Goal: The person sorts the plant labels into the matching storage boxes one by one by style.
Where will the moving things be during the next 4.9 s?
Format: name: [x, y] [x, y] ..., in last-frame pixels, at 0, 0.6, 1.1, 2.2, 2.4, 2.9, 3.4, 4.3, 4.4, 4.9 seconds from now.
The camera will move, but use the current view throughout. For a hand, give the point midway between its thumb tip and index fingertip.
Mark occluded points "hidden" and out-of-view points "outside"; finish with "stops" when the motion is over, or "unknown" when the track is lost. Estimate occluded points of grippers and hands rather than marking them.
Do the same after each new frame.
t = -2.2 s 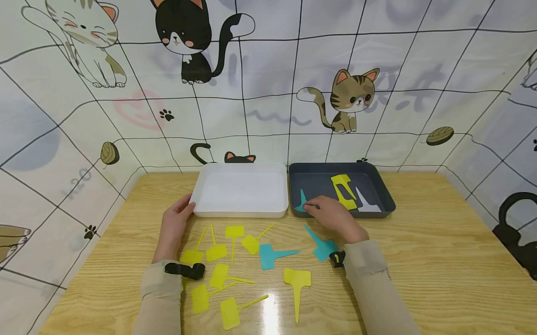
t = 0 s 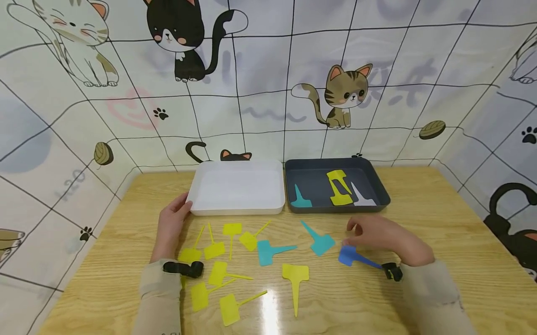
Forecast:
blue T-shaped plant label: [351, 256] [345, 251] [346, 251] [336, 204] [337, 193] [325, 168] [327, 161] [315, 186] stops
right hand: [349, 240] [348, 254] [349, 249] [348, 204] [349, 195] [337, 168] [340, 160] [325, 183] [325, 184] [319, 188]

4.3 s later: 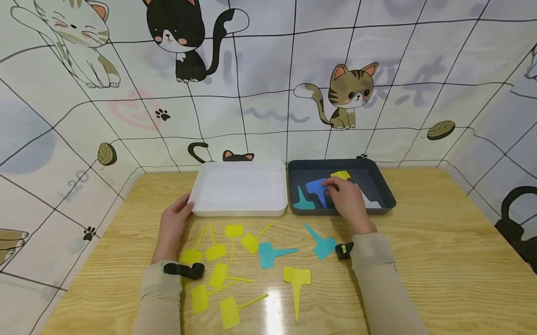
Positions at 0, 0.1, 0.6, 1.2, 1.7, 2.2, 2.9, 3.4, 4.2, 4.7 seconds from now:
yellow T-shaped plant label: [297, 280] [297, 280] [297, 280] [297, 280] [297, 280] [297, 280] [297, 280] [297, 281] [292, 283] [285, 250]
teal T-shaped plant label: [269, 254] [269, 254] [269, 254] [269, 254] [269, 254] [269, 254] [269, 254] [268, 257] [278, 263] [278, 263]
right hand: [329, 185] [328, 185] [322, 190] [318, 196] [314, 186] [300, 207] [291, 265] [292, 275] [298, 272] [294, 245]

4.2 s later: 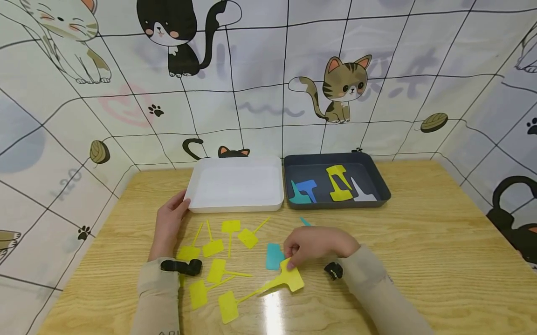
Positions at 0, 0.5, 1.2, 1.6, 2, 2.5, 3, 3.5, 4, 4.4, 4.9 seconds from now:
yellow T-shaped plant label: [289, 276] [283, 244] [308, 189] [325, 188] [328, 186] [326, 187] stops
right hand: [296, 265] [291, 238] [321, 189] [336, 183] [338, 181] [337, 180] stops

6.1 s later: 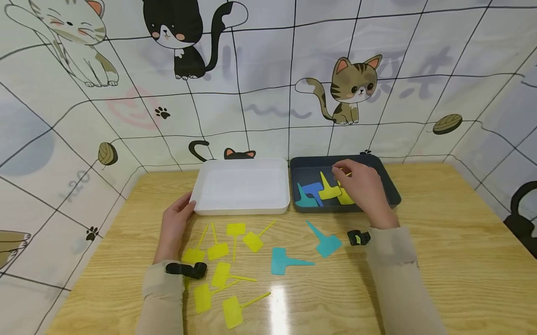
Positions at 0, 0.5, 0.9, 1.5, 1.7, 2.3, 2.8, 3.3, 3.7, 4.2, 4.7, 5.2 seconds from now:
teal T-shaped plant label: [328, 244] [328, 244] [328, 244] [324, 243] [322, 242] [321, 240] [323, 243] [322, 230] [320, 204] [311, 177] [306, 172] [307, 169]
right hand: [335, 170] [330, 188] [334, 213] [328, 246] [328, 248] [325, 243] [326, 232] [329, 221] [331, 200] [321, 180] [317, 172] [316, 168]

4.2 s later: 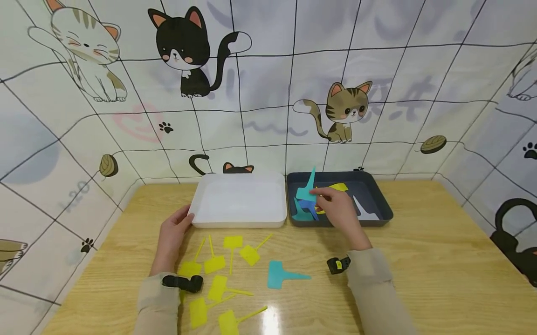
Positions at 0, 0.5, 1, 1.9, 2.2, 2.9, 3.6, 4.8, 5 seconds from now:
right hand: [317, 195] [313, 187] [312, 183] [306, 190] [305, 191] [305, 187] [291, 216] [279, 278] [280, 276]

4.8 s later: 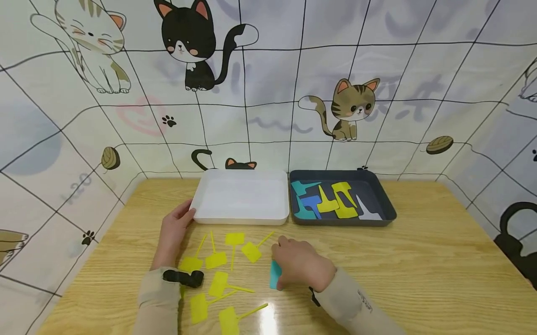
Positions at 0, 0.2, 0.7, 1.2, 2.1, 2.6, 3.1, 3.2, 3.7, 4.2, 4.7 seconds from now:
teal T-shaped plant label: [275, 274] [276, 273] [278, 271] [279, 253] [333, 187] [359, 179] [362, 182] [362, 183] [367, 188] stops
right hand: [280, 276] [281, 274] [280, 265] [284, 243] [343, 186] [366, 178] [370, 182] [370, 182] [378, 185] [375, 185] [371, 192]

